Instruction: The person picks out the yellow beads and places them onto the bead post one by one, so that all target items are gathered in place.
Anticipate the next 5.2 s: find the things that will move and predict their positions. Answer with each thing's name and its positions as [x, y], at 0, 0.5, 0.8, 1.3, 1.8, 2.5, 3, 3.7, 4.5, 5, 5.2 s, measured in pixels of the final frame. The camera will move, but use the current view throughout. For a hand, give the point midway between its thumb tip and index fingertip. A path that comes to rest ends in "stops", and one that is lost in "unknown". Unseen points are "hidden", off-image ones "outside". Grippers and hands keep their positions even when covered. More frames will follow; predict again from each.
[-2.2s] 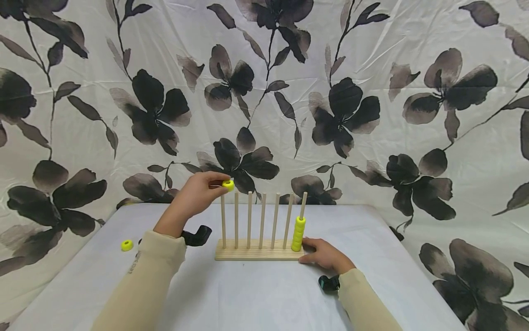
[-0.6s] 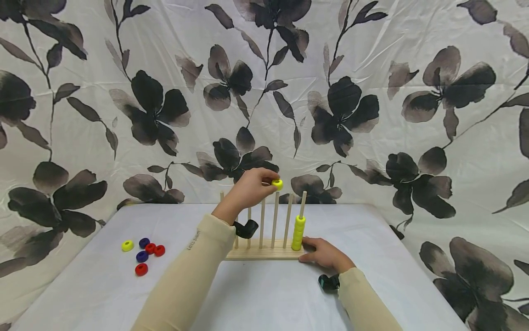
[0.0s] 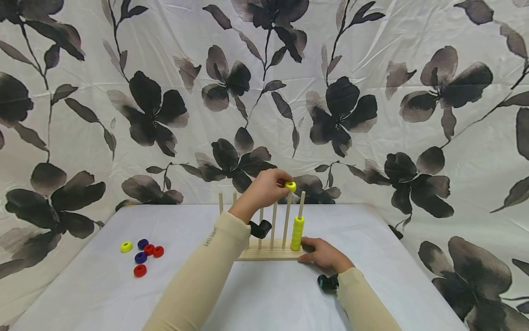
yellow bead: [291, 186] [299, 188] [302, 189] [304, 189] [300, 214] stops
left hand: [284, 186] [293, 188] [295, 188] [297, 188] [297, 190] [282, 188] [266, 187] [239, 186] [202, 192] [178, 198] [169, 202]

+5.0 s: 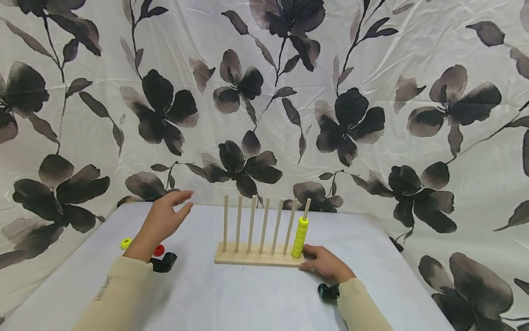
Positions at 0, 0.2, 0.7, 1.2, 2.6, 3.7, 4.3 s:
yellow bead: [126, 243] [126, 243] hidden hidden hidden [131, 240] [131, 233]
left hand: [185, 198] [176, 201] [157, 211] [146, 217] [131, 234] [127, 241] [128, 233]

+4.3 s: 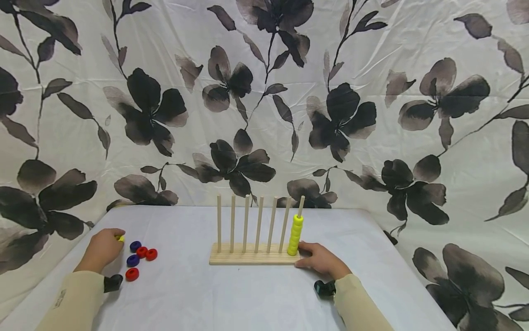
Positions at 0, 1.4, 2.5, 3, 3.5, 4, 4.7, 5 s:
yellow bead: [122, 238] [159, 222] [181, 214] [190, 209] [199, 201] [211, 194] [232, 187] [242, 186]
left hand: [118, 238] [156, 222] [178, 213] [185, 209] [194, 200] [205, 193] [225, 187] [235, 186]

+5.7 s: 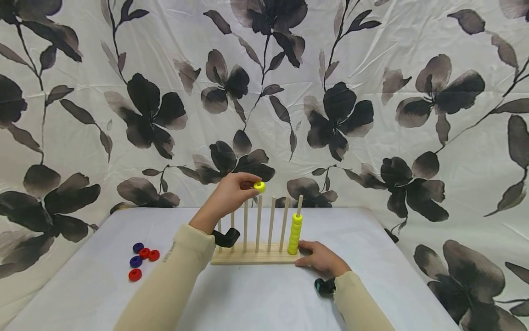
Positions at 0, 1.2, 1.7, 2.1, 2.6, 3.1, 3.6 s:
yellow bead: [260, 187] [291, 189] [297, 192] [302, 192] [303, 193] [298, 211] [298, 211]
left hand: [253, 186] [284, 188] [291, 190] [294, 191] [295, 192] [294, 193] [286, 189]

